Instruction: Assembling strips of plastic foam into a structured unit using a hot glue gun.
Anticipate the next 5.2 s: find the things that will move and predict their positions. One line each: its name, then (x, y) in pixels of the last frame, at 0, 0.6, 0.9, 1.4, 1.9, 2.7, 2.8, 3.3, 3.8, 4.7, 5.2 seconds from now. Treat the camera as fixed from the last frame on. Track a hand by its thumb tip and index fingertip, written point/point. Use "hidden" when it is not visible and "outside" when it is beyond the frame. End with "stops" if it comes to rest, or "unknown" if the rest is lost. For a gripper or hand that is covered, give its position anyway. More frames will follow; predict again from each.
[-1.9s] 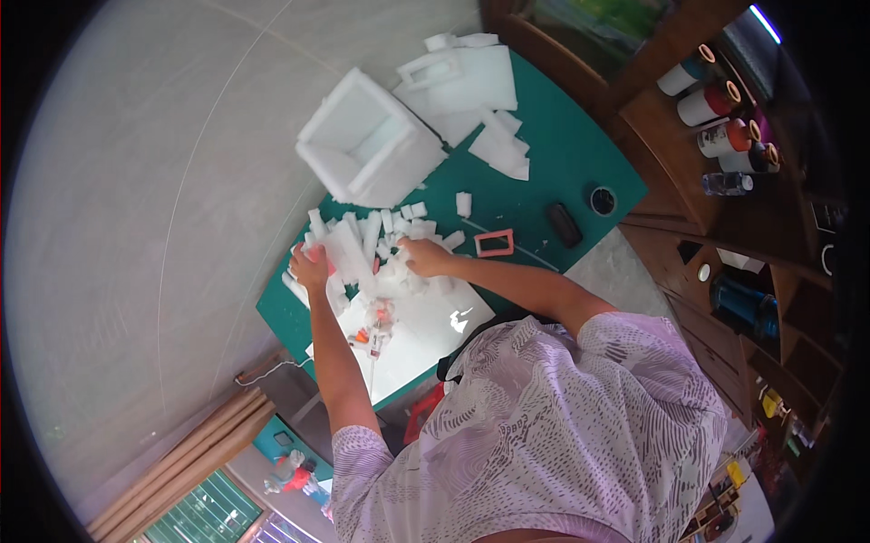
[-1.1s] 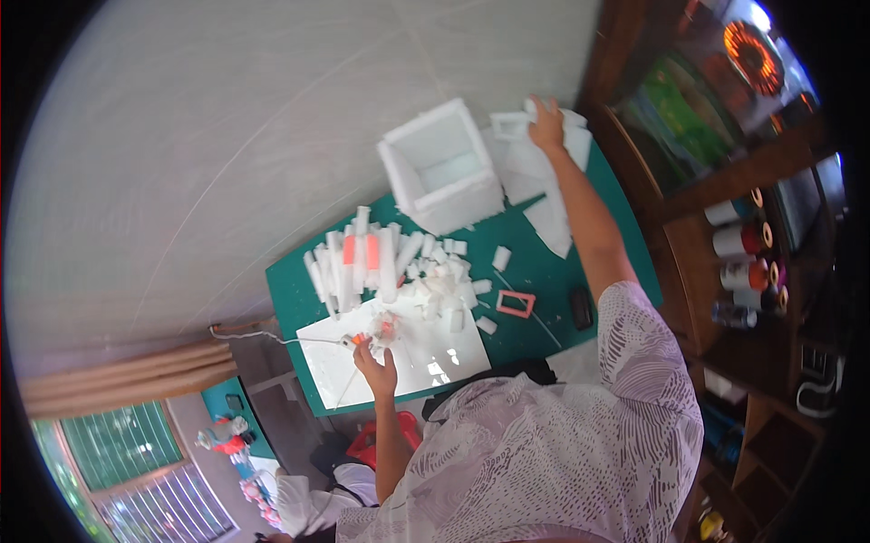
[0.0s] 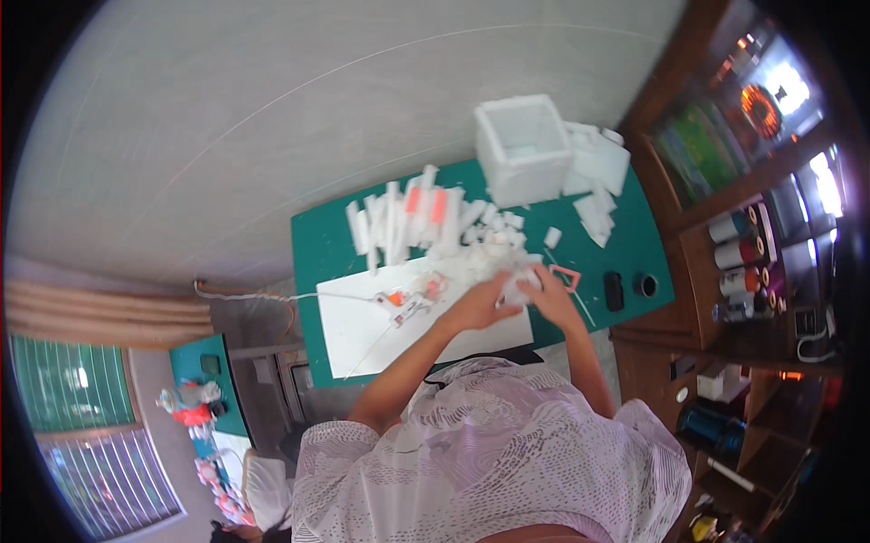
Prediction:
small white foam offcut: (518, 286) (418, 344) (423, 276) (478, 278) (486, 266) (464, 246) (459, 229) (398, 194) (365, 206) (363, 228) (373, 292)
torn white foam chunk: hidden hidden hidden hidden (537, 208) (491, 245) (479, 231) (408, 198) (420, 192) (477, 202) (499, 220)
left hand: (520, 315)/(512, 281) (407, 360)/(404, 341) (404, 285)/(406, 277) (493, 296)/(485, 267) (536, 272)/(519, 246) (465, 237)/(453, 237) (454, 231)/(438, 227) (398, 207)/(381, 207) (385, 203)/(375, 203) (380, 216)/(380, 220) (373, 280)/(375, 281)
right hand: (523, 282)/(523, 272) (516, 246)/(507, 246) (419, 296)/(425, 279) (488, 260)/(483, 257) (527, 213)/(526, 209) (491, 229)/(480, 231) (479, 224)/(467, 226) (397, 208)/(413, 193) (405, 196)/(424, 188) (487, 209)/(497, 200) (489, 228)/(504, 203)

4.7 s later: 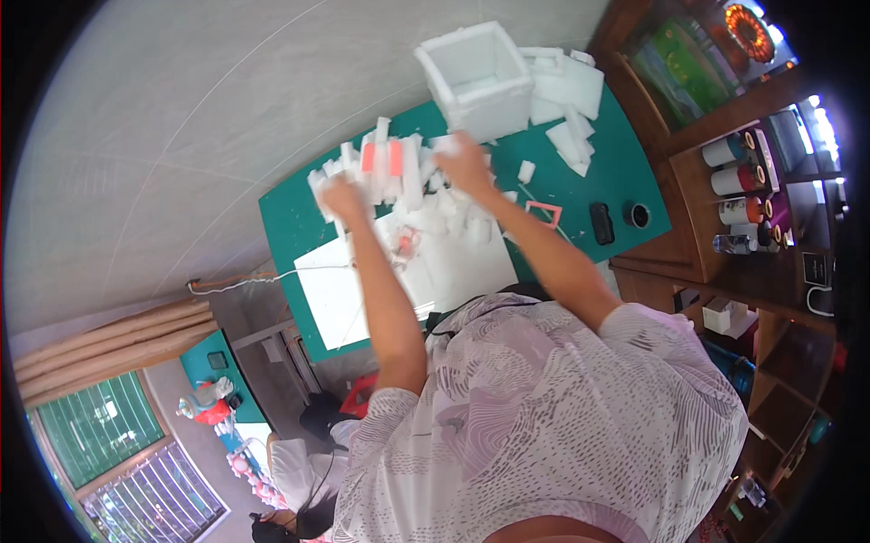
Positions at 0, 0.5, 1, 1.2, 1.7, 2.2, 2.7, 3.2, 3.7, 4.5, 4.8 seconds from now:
small white foam offcut: (334, 187) (344, 256) (379, 279) (377, 274) (365, 251) (276, 294) (428, 170) (450, 174) hidden hidden hidden
white foam frame offcut: (544, 61) (544, 61) (544, 61) (544, 61) (544, 61) (544, 61) (544, 61) (544, 61) (565, 60) (435, 259) (336, 320)
torn white foam chunk: (444, 145) (473, 160) hidden hidden hidden hidden hidden hidden hidden hidden hidden
left hand: (345, 175)/(346, 178) (346, 241)/(350, 241) (369, 262)/(376, 255) (379, 257)/(383, 253) (365, 237)/(365, 238) (279, 283)/(283, 282) (444, 173)/(437, 170) (457, 183)/(445, 164) (467, 307)/(464, 304) (479, 254)/(476, 218) (407, 312)/(404, 287)
right hand: (455, 151)/(467, 140) (463, 170)/(476, 142) (382, 299)/(375, 271) (385, 295)/(377, 269) (387, 270)/(385, 257) (490, 245)/(486, 235) (467, 187)/(469, 169) (547, 174)/(551, 162) (562, 81)/(557, 71) (491, 221)/(489, 226) (398, 281)/(405, 283)

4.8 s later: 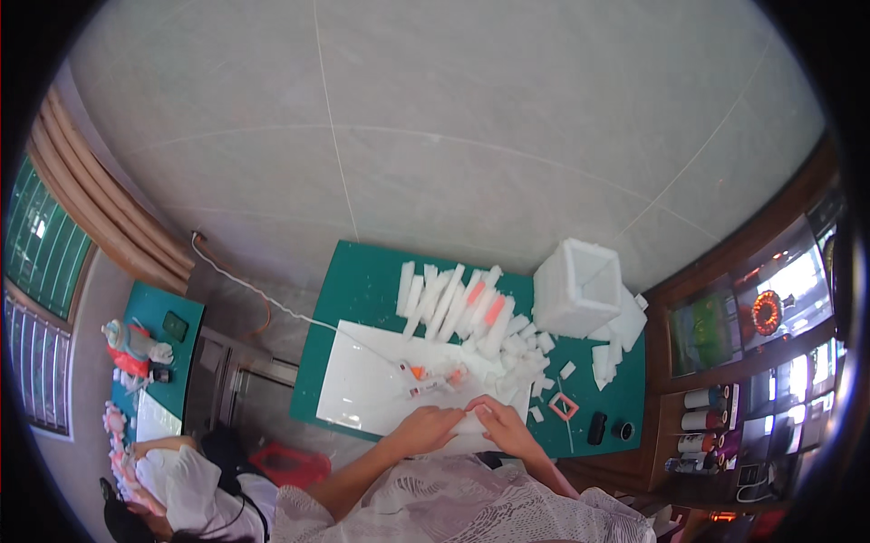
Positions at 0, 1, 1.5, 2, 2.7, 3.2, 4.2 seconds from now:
white foam frame offcut: (469, 424) (475, 376) (554, 393) (534, 399) (373, 386) (458, 391) (414, 387)
torn white foam strip: hidden hidden hidden hidden (524, 331) (498, 336) (547, 373)
left hand: (452, 435)/(463, 415) (436, 352)/(435, 348) (502, 407)/(501, 383) (473, 417)/(475, 397) (366, 403)/(368, 388) (432, 412)/(429, 394) (397, 386)/(396, 388)
right hand: (478, 410)/(472, 413) (502, 394)/(495, 397) (528, 381)/(529, 364) (520, 373)/(524, 359) (516, 330)/(529, 320) (480, 342)/(487, 326) (564, 356)/(568, 356)

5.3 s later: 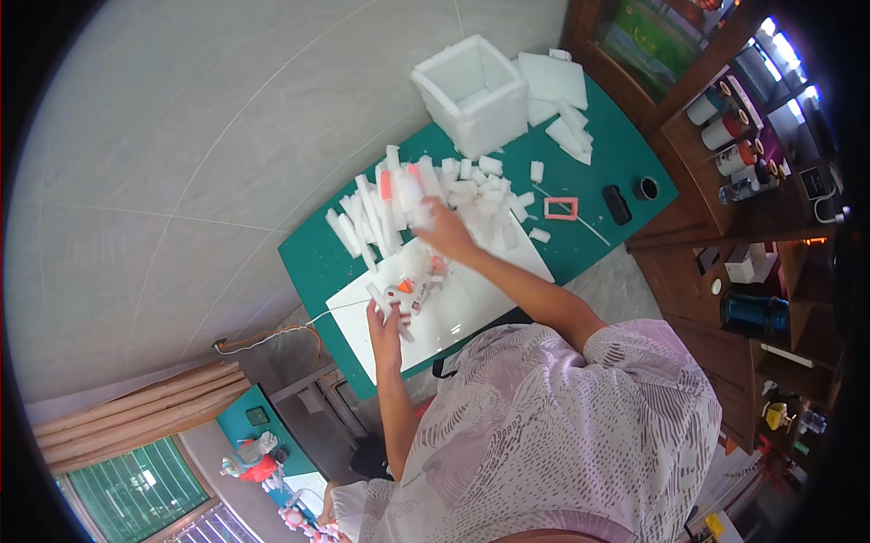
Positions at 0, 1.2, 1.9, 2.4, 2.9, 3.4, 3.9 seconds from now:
pink foam pieces: (394, 182) (394, 182) (394, 182) (394, 182) (361, 206) (337, 214) (337, 214)
bunch of long white foam strips: (383, 206) (383, 206) (369, 218) (372, 214) (366, 220) (359, 228) (352, 233)
white foam frame offcut: (386, 308) (348, 227) hidden hidden hidden hidden hidden
left hand: (395, 305)/(382, 294) (355, 224)/(346, 231) (345, 236)/(328, 241) (347, 235)/(330, 241) (348, 243)/(330, 243) (332, 258)/(323, 263) (327, 286)/(315, 288)
right hand: (421, 229)/(430, 200) (410, 204)/(424, 176) (423, 208)/(431, 189) (419, 208)/(431, 178) (388, 222)/(402, 191) (406, 227)/(412, 210) (553, 185)/(554, 178)

